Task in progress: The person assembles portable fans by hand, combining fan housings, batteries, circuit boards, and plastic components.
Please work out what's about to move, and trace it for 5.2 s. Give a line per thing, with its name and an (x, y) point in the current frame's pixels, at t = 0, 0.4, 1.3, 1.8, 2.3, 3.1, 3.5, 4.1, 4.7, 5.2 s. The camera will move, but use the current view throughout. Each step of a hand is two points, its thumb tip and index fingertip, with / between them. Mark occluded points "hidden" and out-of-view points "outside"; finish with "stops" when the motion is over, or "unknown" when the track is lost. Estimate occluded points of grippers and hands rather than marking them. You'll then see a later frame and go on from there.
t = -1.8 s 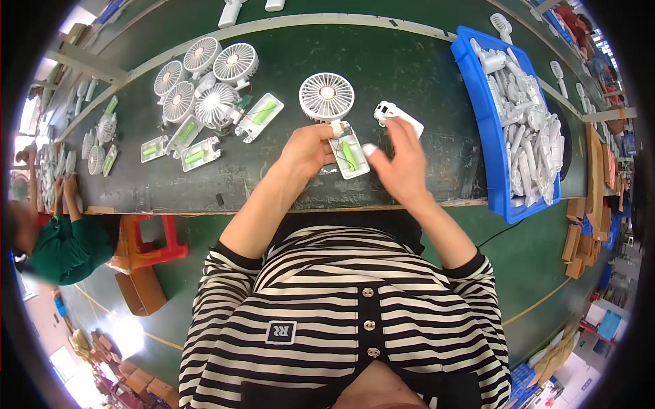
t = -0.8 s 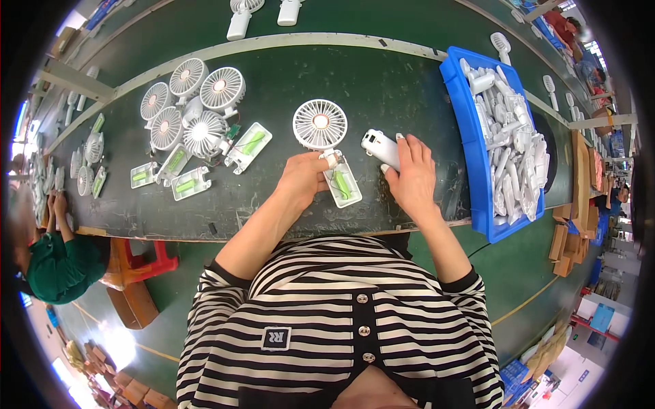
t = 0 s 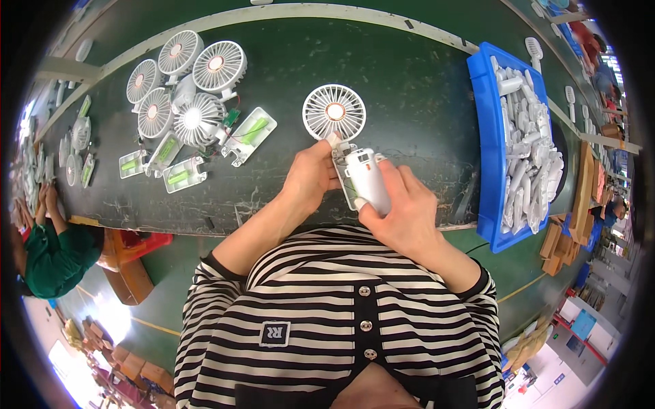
white portable fan: (338, 133) (340, 133) (340, 135) (330, 131) (321, 125) (324, 118) (333, 103) (335, 89) outside outside
white fan handle cover: (367, 181) (356, 175) (354, 180) (352, 176) (346, 171) (349, 162) (350, 146) (351, 131) outside outside
left hand: (336, 135)/(350, 145) (330, 130)/(350, 142) (349, 146)/(355, 152) (347, 145)/(353, 146) (353, 143)/(362, 135) (356, 134)/(364, 130) (358, 119)/(366, 117) (366, 115)/(371, 106) (372, 129)/(367, 133) (373, 132)/(366, 125)
right hand: (373, 200)/(385, 161) (359, 194)/(365, 158) (353, 196)/(365, 160) (356, 202)/(373, 162) (345, 181)/(348, 168) (344, 164)/(344, 156) (349, 150)/(348, 134) (358, 139)/(352, 123) outside (234, 88)/(244, 37)

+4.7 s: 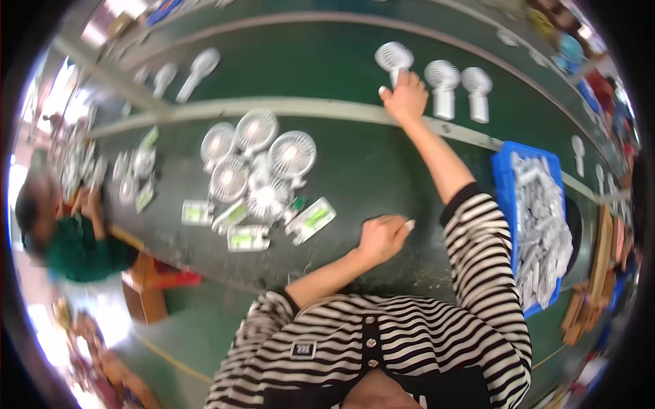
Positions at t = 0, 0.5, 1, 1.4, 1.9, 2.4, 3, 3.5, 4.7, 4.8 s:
round white fan head: (293, 154) (291, 162) (431, 182) (446, 184) (430, 199) (415, 213) (399, 200) (419, 217) (394, 209) (396, 208)
fan handle shell with green battery: (311, 220) (311, 220) (353, 208) (376, 204) (389, 249) (379, 256) (370, 255) (374, 270) (387, 264) (388, 263)
small green circuit board: (298, 203) (298, 203) (389, 210) (406, 206) (419, 249) (409, 260) (392, 248) (383, 242) (392, 244) (392, 243)
left hand: (408, 224)/(404, 226) (408, 226)/(403, 219) (411, 234)/(408, 231) (372, 212)/(369, 181) (395, 247)/(402, 234) (388, 250)/(399, 239) (381, 226)/(385, 232) (390, 239)/(398, 248) (384, 227)/(394, 230) (384, 226)/(394, 229)
right hand: (383, 92)/(398, 78) (301, 174)/(312, 129) (433, 184)/(435, 177) (445, 197)/(444, 180) (449, 207)/(424, 194) (422, 222)/(427, 193) (413, 227)/(422, 200) (395, 254)/(397, 245) (403, 253)/(403, 248) (403, 253)/(403, 247)

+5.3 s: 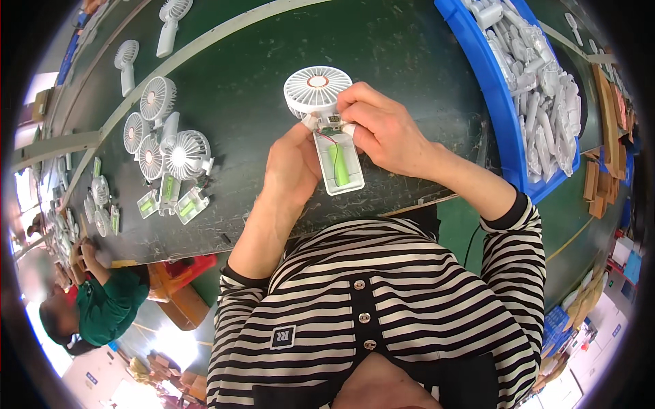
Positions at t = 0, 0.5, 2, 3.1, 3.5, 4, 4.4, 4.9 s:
round white fan head: (317, 91) (319, 93) (323, 99) (328, 98) (327, 95) (310, 102) stops
fan handle shell with green battery: (339, 161) (338, 163) (344, 175) (342, 171) (345, 168) (330, 175) (333, 164) (337, 168)
small green circuit board: (331, 124) (331, 126) (333, 143) (333, 142) (334, 139) (321, 146) (326, 139) (330, 141)
left hand: (311, 116)/(334, 108) (309, 121)/(332, 113) (333, 146)/(340, 140) (332, 151)/(340, 142) (325, 139)/(340, 132) (321, 142)/(327, 134) (323, 138)/(333, 134) (327, 139)/(337, 136)
right hand: (357, 126)/(350, 123) (354, 128)/(346, 125) (355, 154)/(349, 146) (358, 148)/(354, 142) (361, 147)/(356, 138) (343, 152)/(342, 140) (555, 93)/(548, 77) (565, 133)/(562, 112)

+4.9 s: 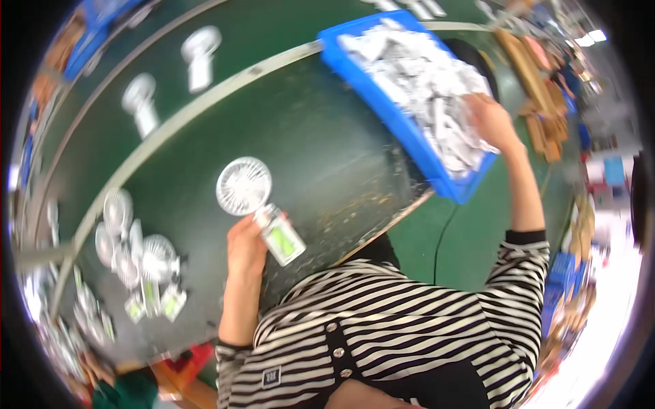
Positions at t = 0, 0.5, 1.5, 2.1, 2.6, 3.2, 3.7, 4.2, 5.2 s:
round white fan head: (244, 186) (245, 183) (246, 181) (262, 183) (250, 184) (248, 186) (248, 186) (250, 185) (235, 190)
small green circuit board: (267, 217) (272, 214) (272, 216) (284, 220) (276, 215) hidden hidden hidden hidden
white fan handle cover: hidden (353, 144) (284, 274) (294, 277) (294, 271) (289, 226) (289, 230) (293, 227) (285, 229)
left hand: (264, 216)/(273, 210) (266, 211)/(275, 206) (265, 215)/(272, 208) (279, 219)/(285, 214) (273, 214)/(282, 210) (258, 204)/(277, 202) (271, 207)/(283, 204) (278, 206)/(287, 204) (259, 212)/(272, 197)
right hand: (477, 115)/(468, 97) (379, 151)/(362, 114) (308, 261)/(281, 259) (314, 261)/(287, 265) (324, 263)/(288, 253) (303, 244)/(292, 205) (299, 243)/(286, 206) (300, 246)/(290, 204) (282, 241)/(282, 230)

